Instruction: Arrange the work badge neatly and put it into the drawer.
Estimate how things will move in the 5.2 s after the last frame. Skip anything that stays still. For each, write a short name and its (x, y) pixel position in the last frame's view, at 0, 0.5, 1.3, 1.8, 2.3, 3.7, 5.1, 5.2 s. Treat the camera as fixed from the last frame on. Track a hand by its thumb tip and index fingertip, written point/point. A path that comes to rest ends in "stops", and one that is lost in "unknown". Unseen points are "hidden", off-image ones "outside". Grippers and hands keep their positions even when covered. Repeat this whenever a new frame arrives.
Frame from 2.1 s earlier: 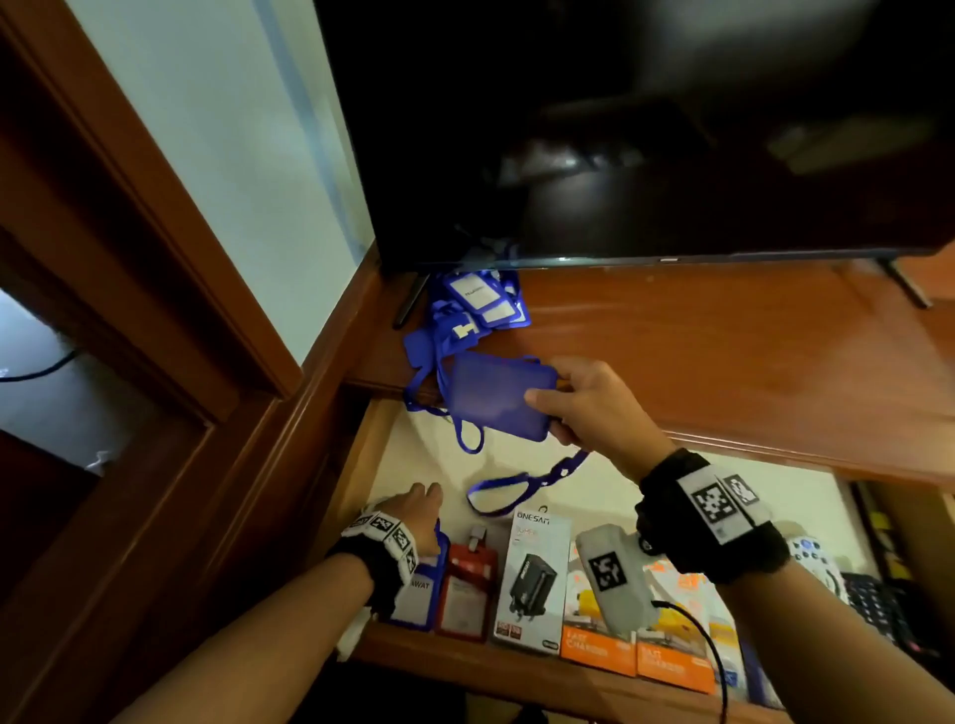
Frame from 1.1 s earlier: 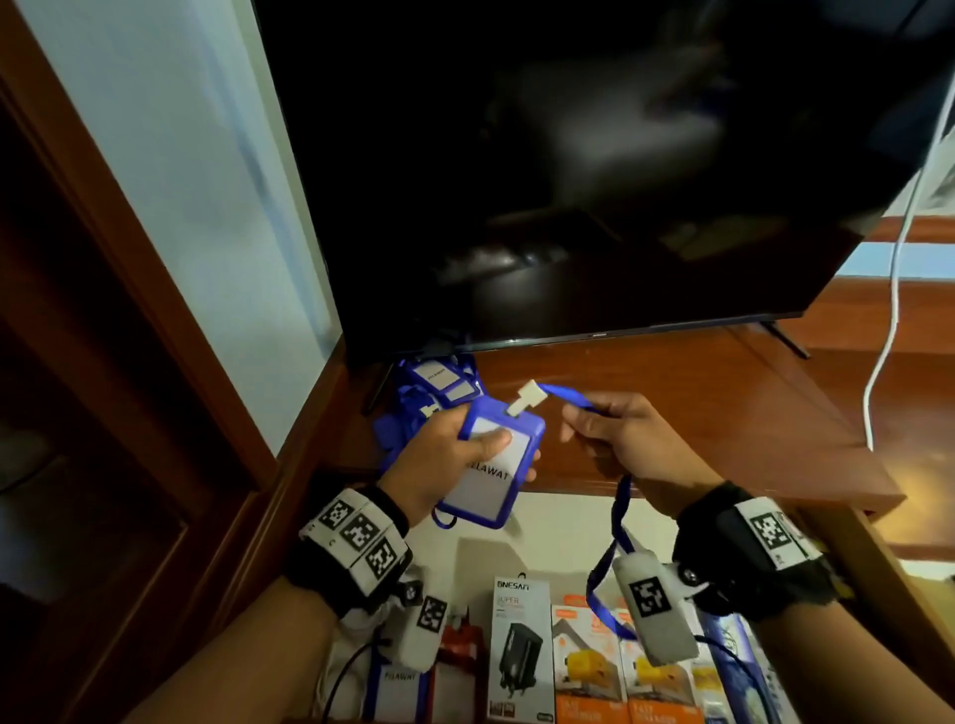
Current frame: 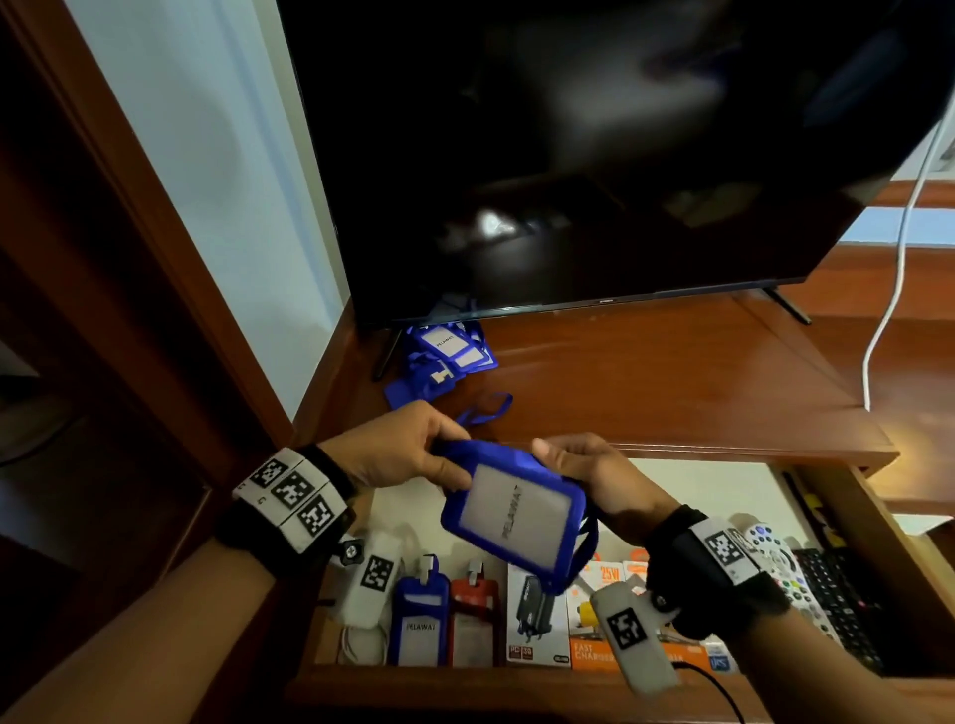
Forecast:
blue badge holder with lanyard: (513, 512) (487, 379) (534, 404) (507, 428) (549, 498) (473, 620) stops
blue badge holder with lanyard: (445, 340) (445, 340) (445, 340) (445, 340) (445, 340) (445, 340) (526, 340) (535, 344)
left hand: (468, 485)/(486, 467) (451, 389)/(446, 394) (485, 414)/(486, 407) (464, 420)/(455, 416) (496, 482)/(491, 476) (471, 581)/(466, 583) (531, 308)/(527, 327) (538, 310)/(529, 319)
right hand: (519, 445)/(529, 486) (509, 462)/(524, 495) (517, 457)/(528, 472) (507, 464)/(522, 492) (513, 461)/(528, 485) (468, 383)/(474, 387) (521, 357)/(551, 332) (532, 364)/(563, 337)

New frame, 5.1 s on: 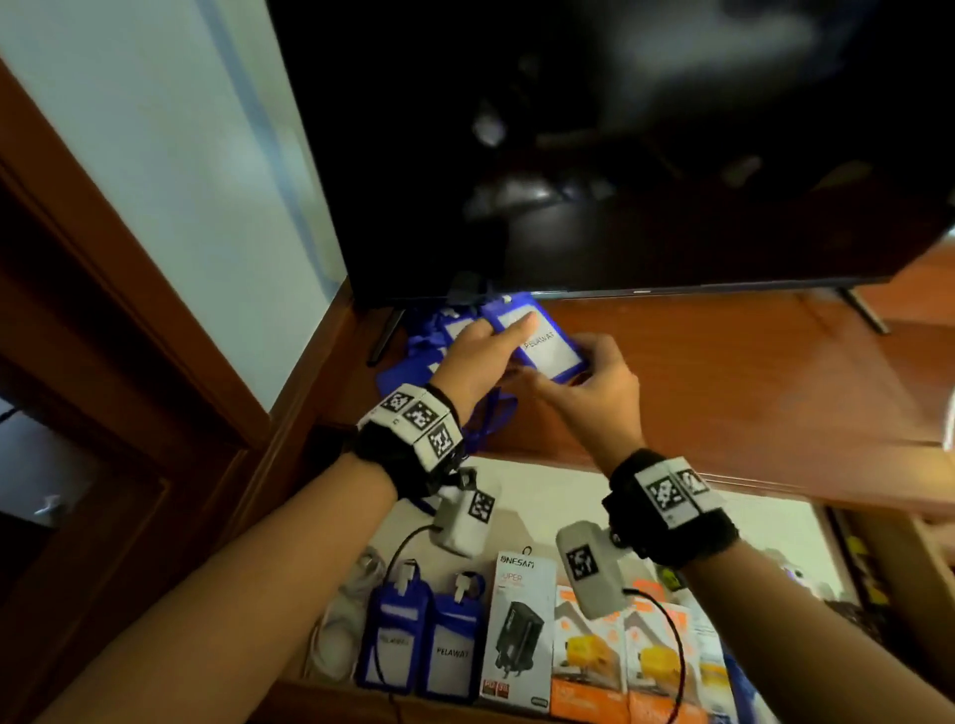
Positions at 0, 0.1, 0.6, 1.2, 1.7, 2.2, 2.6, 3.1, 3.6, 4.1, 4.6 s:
blue badge holder with lanyard: (539, 340) (550, 346) (620, 496) (584, 488) (525, 475) (486, 419) (531, 603) (490, 424) (523, 659) (547, 481) (441, 506)
left hand: (541, 313)/(536, 332) (550, 316)/(540, 322) (638, 463)/(669, 432) (571, 458)/(564, 357) (482, 475)/(473, 461) (466, 427)/(439, 416) (491, 578)/(483, 555) (452, 431)/(449, 418) (483, 611)/(484, 611) (506, 496)/(517, 465) (413, 507)/(417, 490)
right hand: (524, 371)/(565, 341) (535, 383)/(578, 350) (688, 374)/(676, 442) (606, 494)/(609, 515) (562, 526)/(580, 571) (480, 535)/(500, 576) (527, 511)/(557, 545) (494, 523)/(497, 577) (528, 532)/(544, 578) (529, 519)/(547, 534) (507, 493)/(506, 510)

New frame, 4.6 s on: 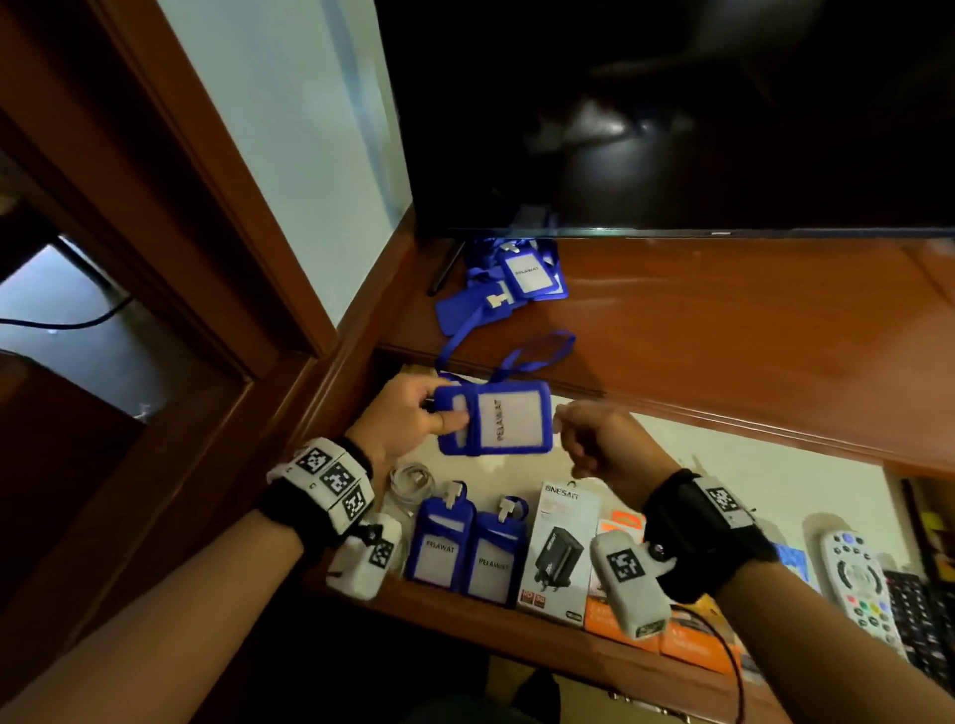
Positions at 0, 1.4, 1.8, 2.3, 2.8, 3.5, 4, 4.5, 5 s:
blue badge holder with lanyard: (497, 418) (443, 571) (438, 541) stops
blue badge holder with lanyard: (528, 273) (539, 257) (588, 274) (602, 394) (615, 408) (560, 403) (533, 305) (515, 392) (557, 468)
left hand: (469, 419)/(474, 403) (455, 499)/(463, 481) (522, 400)/(519, 400) (604, 350)/(608, 326) (627, 366)/(660, 340) (547, 363)/(583, 288) (487, 314)/(510, 297) (507, 378)/(505, 366) (513, 439)/(526, 427)
right hand: (560, 416)/(559, 431) (523, 278)/(568, 243) (567, 286)/(608, 269) (609, 368)/(643, 372) (686, 295)/(701, 361) (557, 372)/(569, 402) (596, 353)/(616, 399) (526, 372)/(532, 418) (566, 457)/(566, 477)

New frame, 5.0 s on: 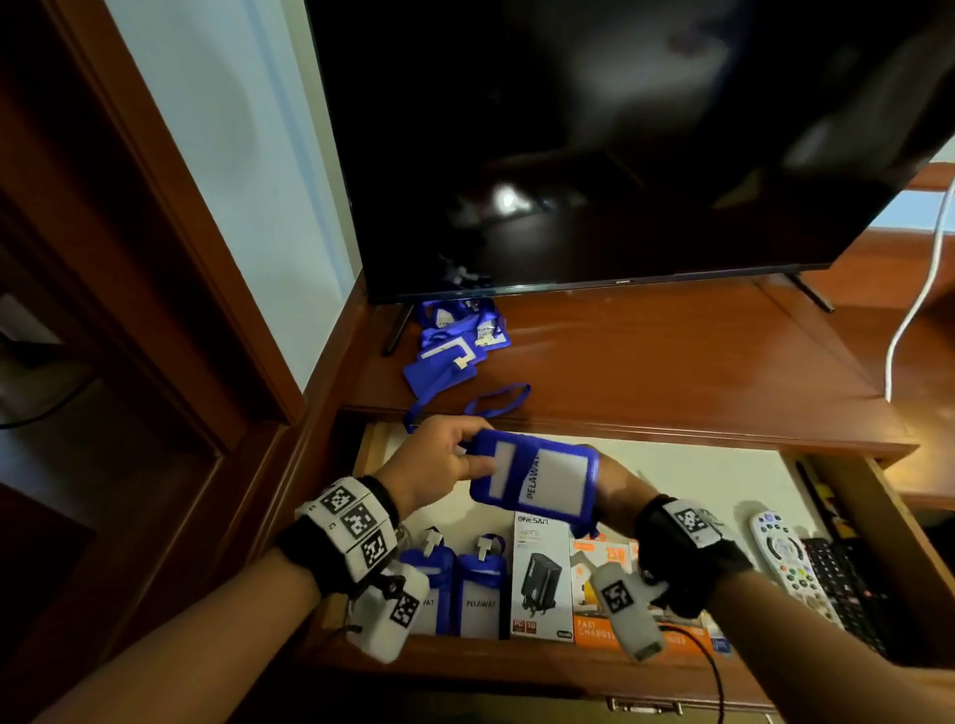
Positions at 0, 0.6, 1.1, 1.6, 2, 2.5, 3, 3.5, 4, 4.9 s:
blue badge holder with lanyard: (537, 478) (487, 412) (538, 516) (542, 454) (473, 554) (480, 607) (480, 597) stops
blue badge holder with lanyard: (437, 372) (437, 372) (437, 372) (437, 372) (437, 372) (437, 372) (437, 372) (504, 356) (570, 487) (489, 540)
left hand: (493, 463)/(504, 450) (454, 421)/(455, 412) (496, 501)/(502, 489) (504, 458)/(508, 437) (453, 522)/(447, 526) (486, 569)/(482, 558) (489, 565)/(489, 533) (485, 472)/(480, 466) (581, 517)/(554, 453) (492, 518)/(502, 514)
right hand: (539, 474)/(541, 492) (480, 458)/(491, 491) (512, 464)/(527, 491) (522, 468)/(524, 482) (544, 419)/(542, 429) (450, 373)/(474, 374) (442, 369)/(476, 371) (519, 354)/(542, 352) (601, 472)/(584, 443) (558, 477)/(584, 491)

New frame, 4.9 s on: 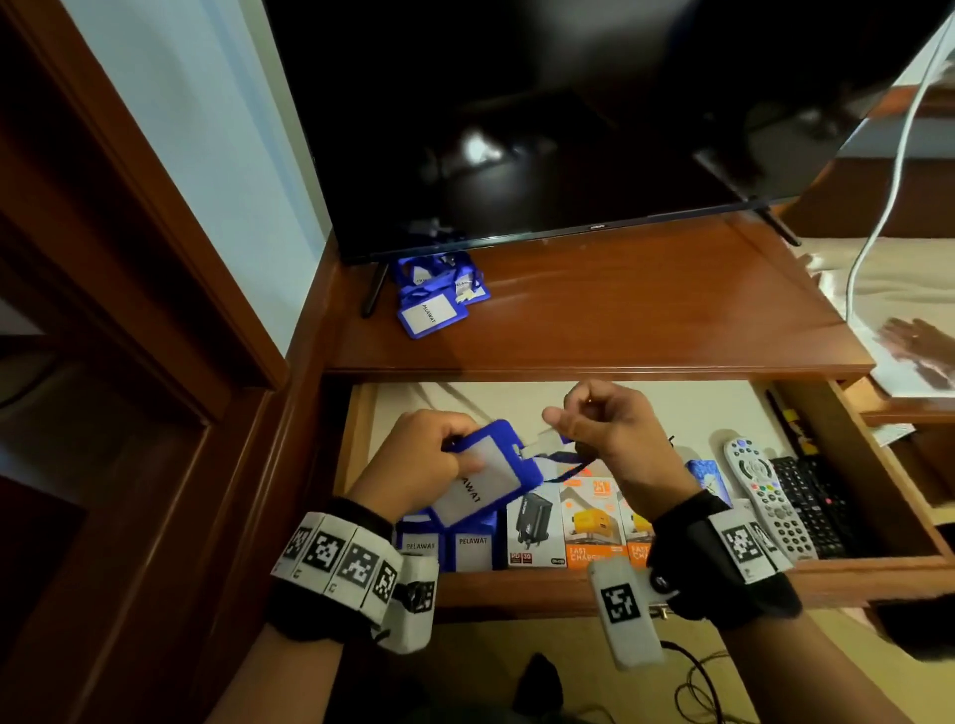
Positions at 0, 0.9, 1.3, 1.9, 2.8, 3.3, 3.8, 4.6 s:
blue badge holder with lanyard: (482, 475) (511, 474) (489, 487) (494, 403) (517, 420) (528, 362) (481, 410) (503, 402)
left hand: (483, 456)/(493, 451) (491, 447)/(509, 396) (474, 467)/(466, 444) (451, 410)/(450, 398) (482, 417)/(479, 398) (482, 374)/(480, 353) (455, 409)/(454, 394) (454, 396)/(463, 379)
right hand: (544, 410)/(569, 422) (500, 433)/(490, 432) (512, 464)/(519, 454) (515, 404)/(508, 404) (512, 391)/(514, 404) (504, 414)/(526, 430) (489, 430)/(497, 456) (492, 414)/(492, 430)

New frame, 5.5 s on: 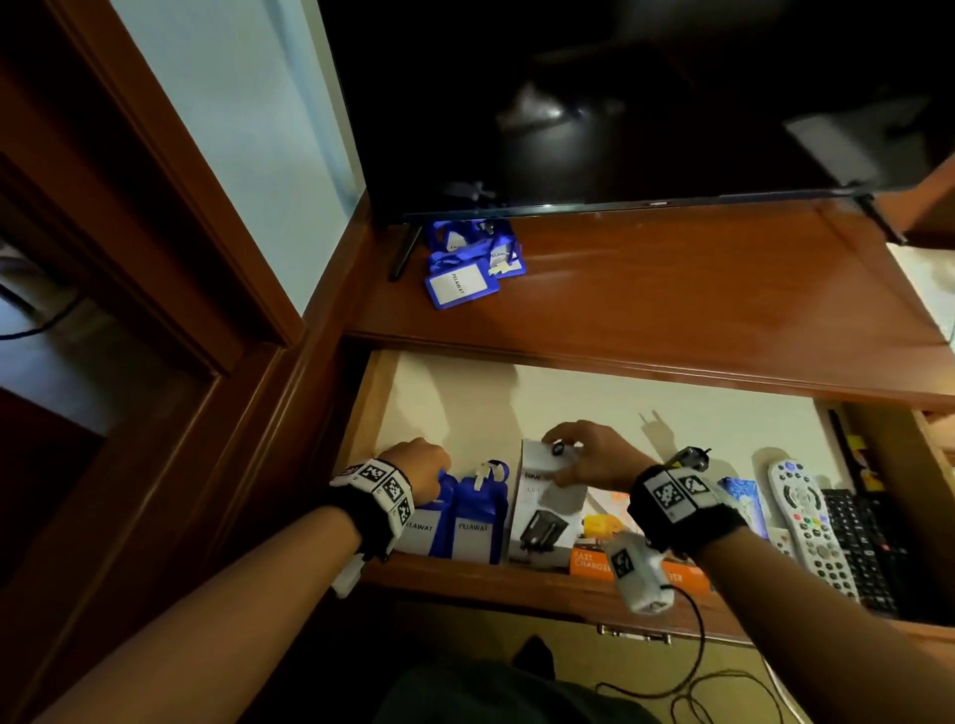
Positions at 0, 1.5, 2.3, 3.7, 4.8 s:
blue badge holder with lanyard: (424, 521) (418, 488) stops
blue badge holder with lanyard: (461, 284) (452, 271) (455, 281) (422, 301) (590, 394)
left hand: (424, 482)/(430, 486) (432, 419)/(428, 405) (447, 306)/(431, 274) (425, 297)/(424, 278) (578, 375)/(580, 351)
right hand: (552, 479)/(546, 445) (440, 293)/(506, 282) (487, 291)/(485, 282) (640, 304)/(653, 282) (594, 397)/(575, 394)

